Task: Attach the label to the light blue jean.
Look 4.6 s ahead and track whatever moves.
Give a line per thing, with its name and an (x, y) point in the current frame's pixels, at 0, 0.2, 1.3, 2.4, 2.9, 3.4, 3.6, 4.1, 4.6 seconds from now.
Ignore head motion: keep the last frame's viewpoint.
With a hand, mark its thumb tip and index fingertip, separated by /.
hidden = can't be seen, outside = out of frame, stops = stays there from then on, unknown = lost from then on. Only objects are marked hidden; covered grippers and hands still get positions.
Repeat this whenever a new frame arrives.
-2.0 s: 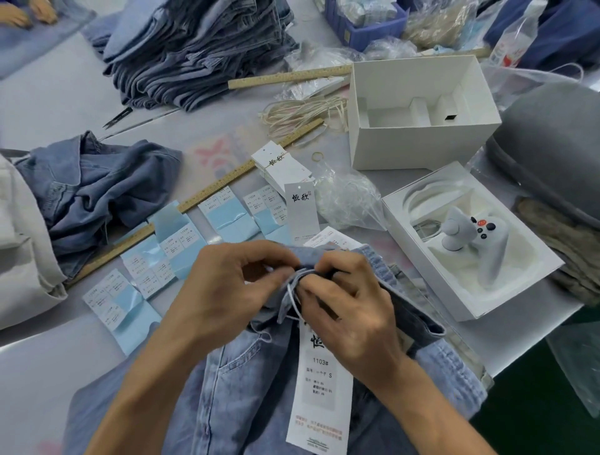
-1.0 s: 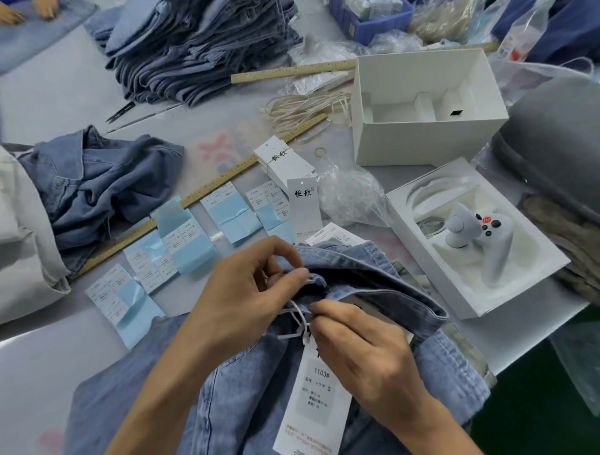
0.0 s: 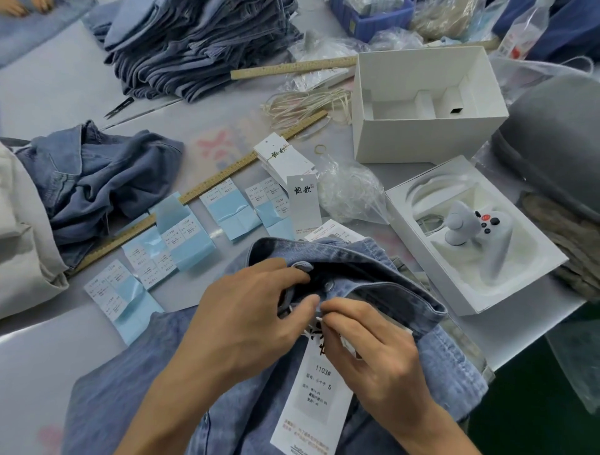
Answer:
light blue jeans: (260, 383) (259, 382) (254, 374) (252, 372) (253, 369) (254, 374) (250, 372) stops
white hang tag with string: (313, 397) (316, 392) (300, 398) (296, 393) (302, 391) (301, 398) (299, 397) (301, 401) (298, 396)
left hand: (322, 293)/(317, 276) (321, 299)/(308, 277) (281, 258)/(286, 271) (278, 289)/(288, 285) (278, 287)/(293, 288) (277, 290)/(289, 289) (277, 288)/(283, 290) (274, 285)/(284, 290) (277, 291)/(289, 295)
right hand: (328, 317)/(328, 312) (335, 300)/(334, 301) (301, 284)/(299, 291) (292, 292)/(292, 296) (300, 290)/(300, 278) (293, 298)/(288, 288) (294, 299)/(287, 291) (291, 291)/(287, 288) (290, 301)/(281, 299)

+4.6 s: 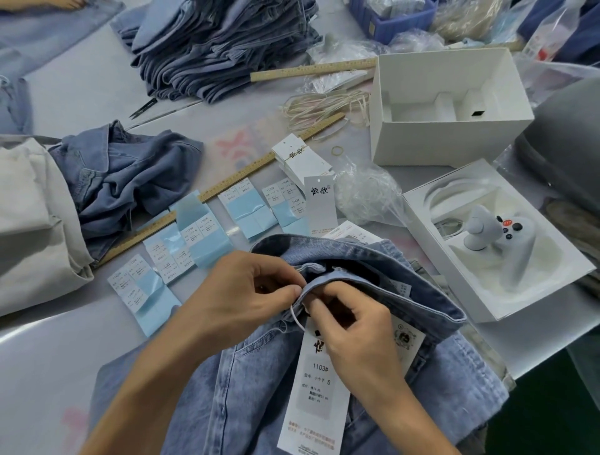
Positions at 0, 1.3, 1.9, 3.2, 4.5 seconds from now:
white hang tag with string: (315, 392) (302, 395) (306, 389) (312, 389) (313, 388)
left hand: (296, 289)/(308, 292) (306, 292)/(312, 270) (302, 273)/(313, 258) (352, 288)/(341, 286) (311, 222)/(300, 213)
right hand: (309, 298)/(300, 296) (314, 317)/(315, 295) (333, 301)/(326, 288) (382, 320)/(373, 307) (363, 328)/(358, 318)

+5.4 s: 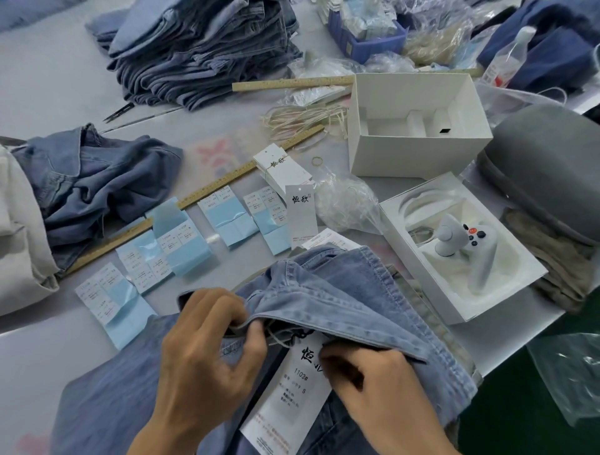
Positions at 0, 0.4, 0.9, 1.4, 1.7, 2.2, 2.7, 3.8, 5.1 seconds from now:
light blue jeans: (248, 380) (248, 382) (244, 379) (243, 373) (247, 370) (232, 377) (225, 390) (210, 405) (243, 381)
white hang tag with string: (289, 394) (288, 406) (294, 388) (302, 384) (302, 384) (284, 393) (263, 403) (276, 359) (316, 367)
left hand: (254, 316)/(242, 330) (276, 343)/(263, 348) (274, 297)/(273, 262) (301, 254)/(317, 215) (251, 276)/(242, 253) (235, 310)/(225, 291) (242, 294)/(244, 271) (275, 360)/(264, 317) (259, 322)/(257, 287)
right hand: (318, 364)/(314, 338) (295, 395)/(292, 394) (346, 312)/(344, 302) (356, 273)/(352, 268) (354, 275)/(350, 271) (298, 302)/(293, 300) (244, 270)/(240, 271) (288, 257)/(274, 254) (338, 312)/(334, 304)

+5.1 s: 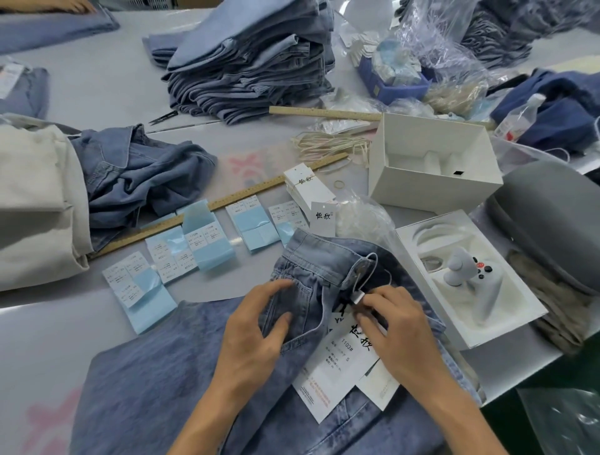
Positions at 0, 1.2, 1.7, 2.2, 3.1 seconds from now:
light blue jeans: (270, 368) (262, 376) (263, 379) (258, 381) (259, 391)
white hang tag with string: (335, 366) (331, 368) (336, 373) (335, 378) (388, 421)
left hand: (287, 317)/(292, 283) (271, 312)/(273, 284) (276, 322)/(277, 287) (277, 339)/(267, 306) (347, 428)/(342, 375)
right hand: (358, 319)/(356, 310) (360, 344)/(357, 321) (364, 337)/(360, 325) (351, 344)/(337, 326) (381, 247)/(371, 241)

